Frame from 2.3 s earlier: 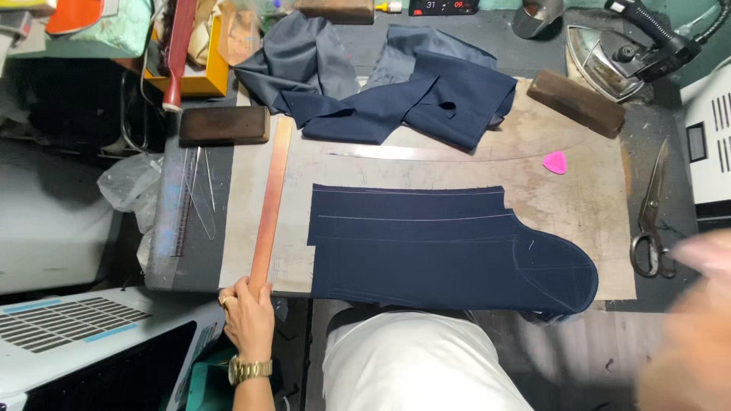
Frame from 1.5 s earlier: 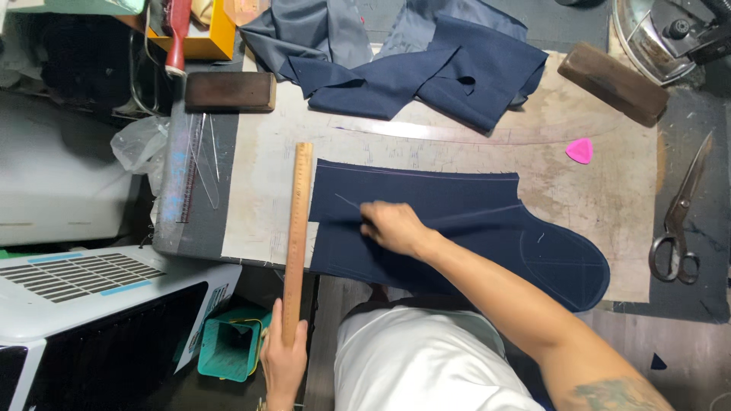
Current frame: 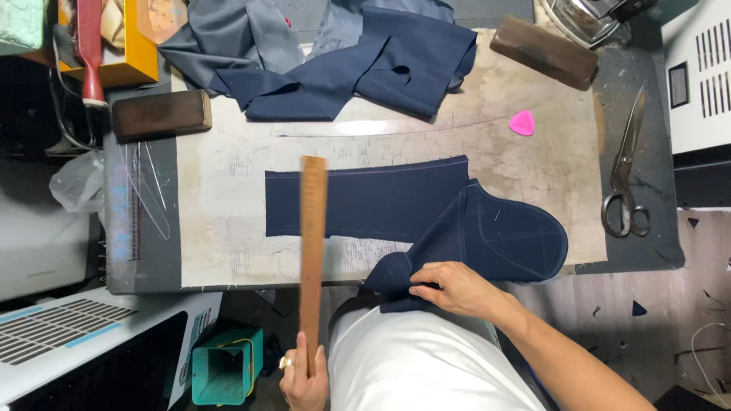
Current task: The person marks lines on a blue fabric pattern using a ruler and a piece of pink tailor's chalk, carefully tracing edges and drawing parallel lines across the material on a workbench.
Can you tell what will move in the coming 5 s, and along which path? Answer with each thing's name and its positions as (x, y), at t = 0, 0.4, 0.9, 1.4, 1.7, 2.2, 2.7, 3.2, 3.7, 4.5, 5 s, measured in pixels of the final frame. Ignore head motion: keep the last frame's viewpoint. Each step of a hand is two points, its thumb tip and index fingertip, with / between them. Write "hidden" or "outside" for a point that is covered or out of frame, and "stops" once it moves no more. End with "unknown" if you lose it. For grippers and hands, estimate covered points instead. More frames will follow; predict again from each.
wooden straight ruler: (312, 268) (342, 253) (393, 239) (338, 237) (219, 194) (218, 197) (218, 197) (218, 197) (218, 197) (218, 197) (220, 163)
navy sleeve piece with rounded cap: (463, 240) (462, 240) (472, 240) (466, 240) (465, 238) (430, 235) (410, 231) (404, 218) (398, 215) (399, 219) (384, 216)
left hand: (319, 346)/(300, 335) (332, 342)/(318, 322) (354, 317)/(350, 292) (312, 314)/(298, 294) (228, 270)/(208, 251) (336, 238)/(338, 226) (287, 213)/(283, 211) (285, 214)/(282, 222) (286, 225)/(280, 238) (277, 224)/(265, 239) (221, 212)/(203, 205)
right hand: (412, 290)/(412, 287) (416, 291)/(414, 285) (424, 295)/(423, 292) (417, 290)/(416, 283) (387, 272)/(381, 267) (298, 337)/(284, 334) (545, 231)/(529, 257) (506, 216)/(514, 212) (512, 206)/(521, 205) (529, 218)/(544, 215) unknown

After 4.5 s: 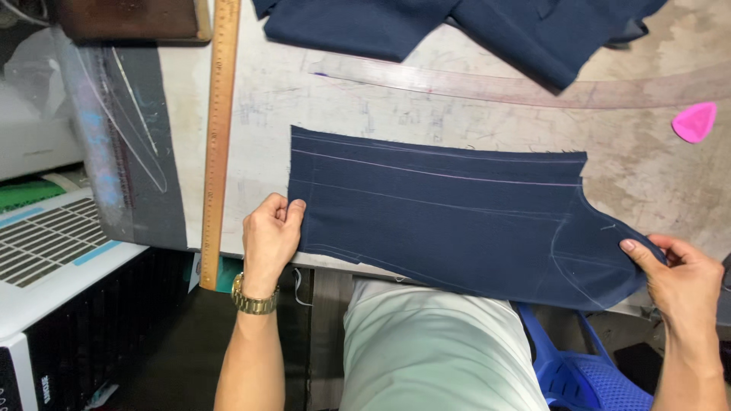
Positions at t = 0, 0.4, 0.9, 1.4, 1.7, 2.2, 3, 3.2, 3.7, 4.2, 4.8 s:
wooden straight ruler: (218, 128) (221, 96) (218, 141) stops
navy sleeve piece with rounded cap: (463, 225) (445, 222) (434, 225) (439, 221) (446, 209) (451, 211) (458, 203) (461, 205) (463, 208) (467, 209) (471, 210)
left hand: (300, 203)/(284, 225) (226, 178)/(199, 166) (301, 207)/(284, 203) (288, 200)/(296, 185) (294, 192)/(292, 176) (324, 175)/(304, 161) (295, 159)/(291, 147) stops

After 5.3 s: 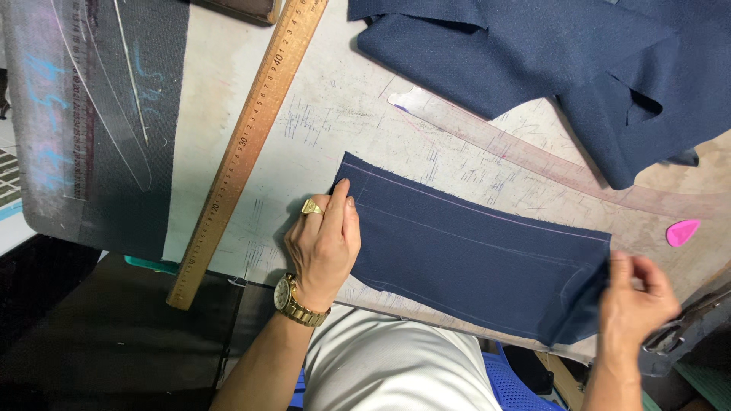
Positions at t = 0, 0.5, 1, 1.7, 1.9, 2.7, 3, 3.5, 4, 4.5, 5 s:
navy sleeve piece with rounded cap: (474, 253) (477, 254) (469, 254) (469, 254) (469, 254) (469, 254) (469, 254) (465, 252) (458, 249) (470, 258) (499, 264)
pink tailor's chalk: (682, 233) (682, 226) (554, 215) (348, 154) (346, 155) (407, 167) (479, 240) (656, 305) (639, 326) stops
left hand: (347, 198)/(345, 182) (348, 197)/(352, 182) (341, 196)/(353, 178) (339, 190)/(343, 172) (338, 191)/(341, 173) (338, 191)/(342, 172) (354, 191)/(361, 174) (355, 210)/(358, 187) (346, 207)/(347, 183) (389, 224)/(398, 197) (565, 265)/(588, 259)
right hand: (623, 253)/(632, 255) (672, 230)/(694, 236) (543, 215)/(542, 210) (344, 156)/(339, 149) (345, 157)/(338, 151) (399, 170)/(402, 165) (477, 242)/(476, 241) (649, 305)/(645, 300) (635, 327)/(624, 319) (632, 330)/(621, 323) (631, 326)/(629, 327)

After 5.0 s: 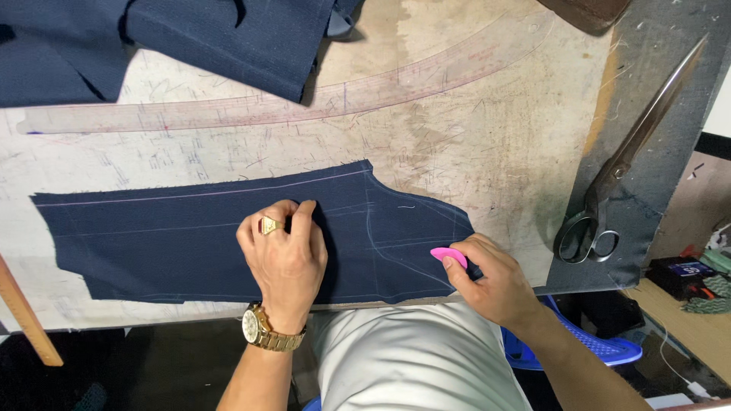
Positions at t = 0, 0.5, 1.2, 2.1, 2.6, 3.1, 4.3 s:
wooden straight ruler: (16, 299) (16, 299) (16, 299) (16, 299) (16, 299) (16, 299) outside
navy sleeve piece with rounded cap: (257, 242) (264, 241) (264, 241) (264, 241) (264, 241) (281, 247) (335, 243)
pink tailor's chalk: (449, 257) (455, 200) (372, 168) (369, 171) (463, 242) (478, 266) (506, 264)
left hand: (303, 220)/(314, 204) (342, 206)/(354, 184) (346, 202)/(355, 175) (345, 197)/(353, 174) (136, 273)/(117, 265) (97, 289)/(89, 299) (2, 287)/outside
right hand: (444, 256)/(443, 258) (445, 203)/(444, 200) (382, 169)/(372, 165) (378, 166)/(374, 166) (465, 249)/(458, 233) (479, 271)/(476, 261) (504, 265)/(514, 254)

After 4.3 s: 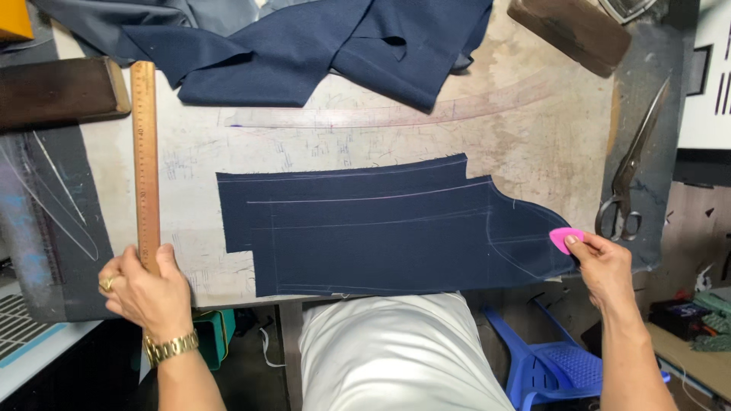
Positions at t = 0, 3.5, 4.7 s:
wooden straight ruler: (146, 188) (422, 236) (422, 236)
navy sleeve piece with rounded cap: (411, 240) (420, 227) (420, 227)
pink tailor's chalk: (567, 239) hidden (532, 204)
clear curved ruler: (394, 114) (393, 125) (346, 183)
left hand: (167, 248)/(133, 249) (406, 135)/(399, 102) (379, 170)/(389, 161)
right hand: (566, 238)/(570, 231) outside (528, 207)/(525, 205)

